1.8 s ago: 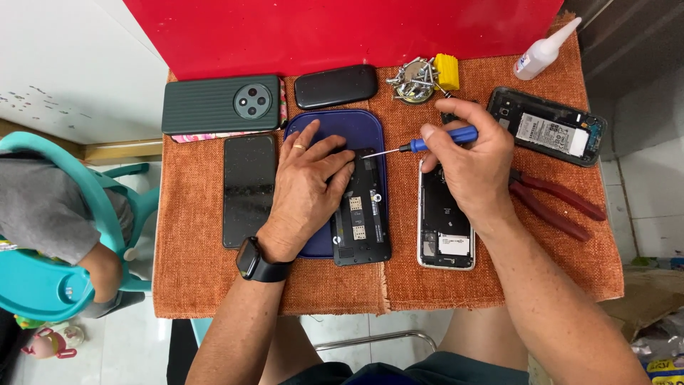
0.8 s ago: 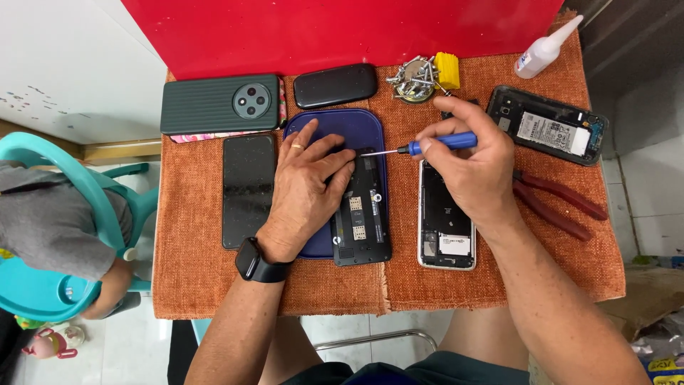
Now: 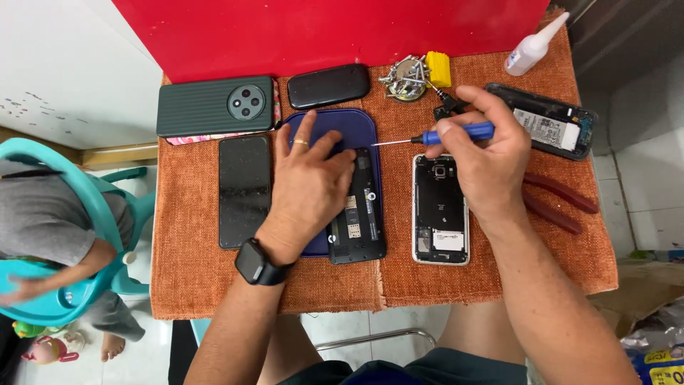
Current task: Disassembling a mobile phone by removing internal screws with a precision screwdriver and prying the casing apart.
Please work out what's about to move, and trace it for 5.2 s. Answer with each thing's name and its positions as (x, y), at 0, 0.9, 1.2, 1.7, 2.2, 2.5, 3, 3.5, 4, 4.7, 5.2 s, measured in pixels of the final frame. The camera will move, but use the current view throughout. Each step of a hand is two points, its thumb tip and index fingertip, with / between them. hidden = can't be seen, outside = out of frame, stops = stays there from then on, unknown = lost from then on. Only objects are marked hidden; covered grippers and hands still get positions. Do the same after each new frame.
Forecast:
blue-handled screwdriver: (432, 137) (459, 278) (460, 289) (454, 294) (424, 298) (413, 275) (394, 272) (361, 287) (361, 282) (360, 274) (355, 272)
black backless phone with SIM slots: (357, 207) (349, 218) (346, 222) (345, 219) (342, 217) (344, 218) (339, 220) (338, 217) (336, 209) (333, 219) (332, 222)
left hand: (350, 165)/(352, 157) (369, 265)/(370, 255) (378, 275)/(377, 265) (379, 272)/(379, 263) (371, 263)/(370, 258) (340, 267)/(339, 258) (329, 275)/(328, 272) (333, 277)/(330, 268) stops
right hand: (444, 127)/(458, 90) (479, 261)/(502, 230) (476, 274)/(504, 244) (462, 283)/(492, 255) (403, 290)/(426, 260) (394, 269)/(400, 242) (377, 270)/(377, 239) (359, 286)/(328, 267) (330, 263)/(317, 249) (358, 267)/(310, 229) (339, 271)/(311, 223)

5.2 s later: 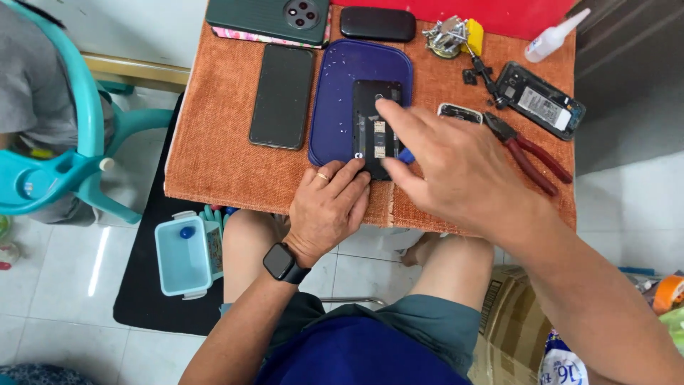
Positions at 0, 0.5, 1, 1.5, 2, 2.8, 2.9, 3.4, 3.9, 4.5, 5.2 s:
blue-handled screwdriver: (406, 157) (409, 163) (404, 165) (408, 159) (401, 168) (410, 163) (407, 167) (416, 162) (462, 58) (439, 56) (438, 61)
right hand: (388, 159)/(383, 103) (385, 156)/(384, 125) (403, 166)/(379, 130) (386, 160)/(383, 115) (404, 172)/(376, 141) (393, 162)/(389, 125) (408, 170)/(380, 128) (403, 168)/(392, 133) (453, 46)/outside (444, 43)/outside (436, 49)/(454, 7)

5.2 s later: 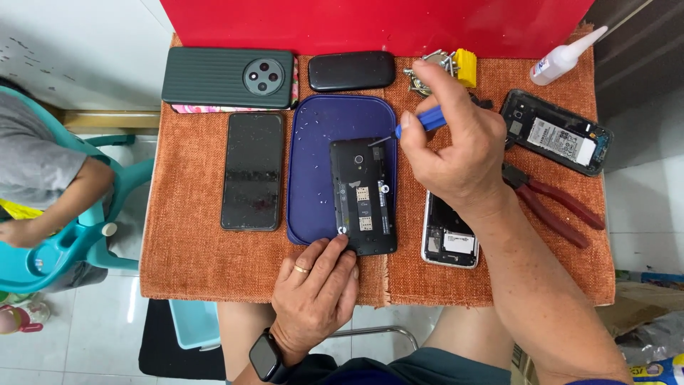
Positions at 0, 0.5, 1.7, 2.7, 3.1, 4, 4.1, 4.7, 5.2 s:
blue-handled screwdriver: (411, 127) (408, 121) (368, 117) (381, 123) (380, 125) (381, 119) (378, 119) (486, 113) (576, 221)
black backless phone with SIM slots: (363, 196) (361, 196) (362, 213) (361, 214) (362, 212) (362, 212) (363, 212) (365, 201) (366, 196)
left hand: (355, 267)/(353, 254) (356, 267)/(352, 254) (373, 275)/(373, 241) (373, 272)/(369, 239) (375, 271)/(370, 237) (376, 271)/(369, 238) (377, 272)/(370, 239) (403, 254)/(377, 218) (372, 261)/(373, 221)
right hand: (409, 110)/(420, 68) (389, 113)/(398, 71) (365, 130)/(333, 75) (367, 118)/(351, 76) (367, 129)/(338, 79) (361, 126)/(349, 69) (362, 125)/(345, 71) (514, 90)/(520, 61) (622, 215)/(624, 176)

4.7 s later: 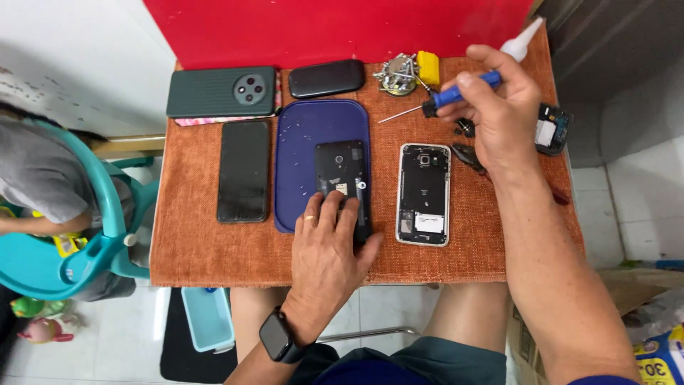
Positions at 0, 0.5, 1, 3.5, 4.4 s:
blue-handled screwdriver: (441, 99) (529, 189) (513, 226) (520, 215) (563, 229)
black backless phone with SIM slots: (343, 187) (339, 181) (319, 158) (217, 188) (217, 188)
left hand: (380, 233)/(354, 201) (351, 239)/(348, 202) (306, 204)/(304, 180) unknown
right hand: (460, 77)/(465, 51) (564, 177)/(567, 144) (543, 217)/(544, 190) (540, 212)/(546, 180) (589, 206)/(567, 203)

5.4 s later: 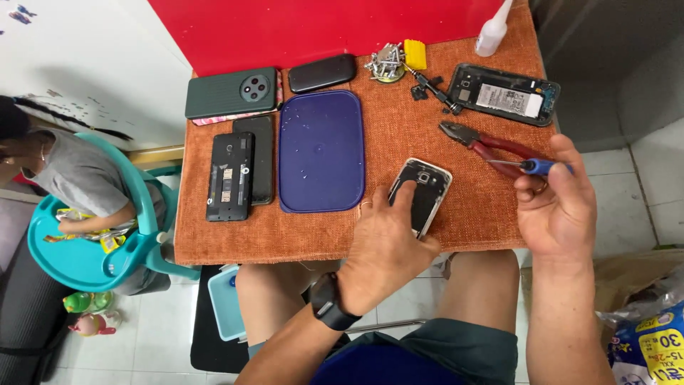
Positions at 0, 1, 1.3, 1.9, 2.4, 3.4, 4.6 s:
blue-handled screwdriver: (531, 167) (531, 173) (529, 171) (488, 179) (547, 194) (392, 142) (508, 229)
white-framed backless phone: (418, 197) (335, 189) (332, 187) (333, 190) (333, 182) (329, 180) (335, 179)
left hand: (425, 240)/(410, 183) (352, 223)/(323, 175) (359, 205)/(319, 175) (346, 239)/(321, 209) (324, 240)/(313, 228) (318, 239)/(311, 233) (354, 213)/(328, 168)
right hand: (554, 168)/(555, 142) (557, 169)/(552, 143) (558, 170)/(553, 146) (481, 184)/(498, 137) (548, 157)/(544, 173) (376, 118)/(378, 105) (518, 201)/(508, 179)

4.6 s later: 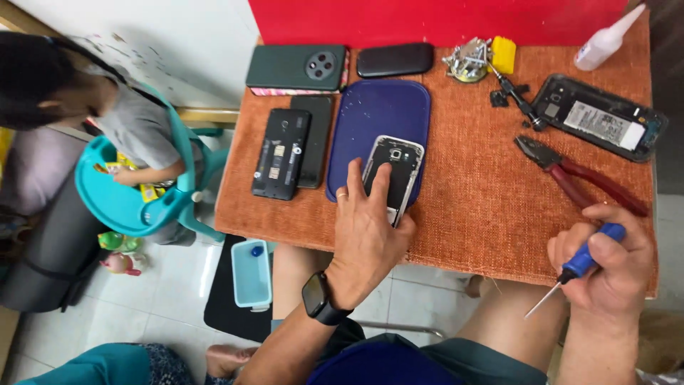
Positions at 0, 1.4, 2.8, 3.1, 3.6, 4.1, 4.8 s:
blue-handled screwdriver: (574, 268) (554, 262) (561, 272) (578, 263) (586, 233) (581, 227) (551, 113)
white-framed backless phone: (391, 179) (301, 123) (296, 136) stops
dark backless phone with white battery label: (598, 118) (598, 118) (653, 121) (415, 208) (465, 192) (458, 197) (459, 197)
left hand: (402, 217)/(385, 165) (316, 151)/(287, 108) (655, 105)/outside (415, 245)/(445, 244) (472, 231)/(480, 226) (454, 252)/(465, 241) (442, 253)/(453, 243)
right hand: (594, 241)/(587, 215) (572, 235)/(559, 210) (575, 245)/(562, 215) (604, 237)/(590, 207) (635, 221)/(647, 200) (562, 229)/(603, 182) (571, 82)/(567, 77)

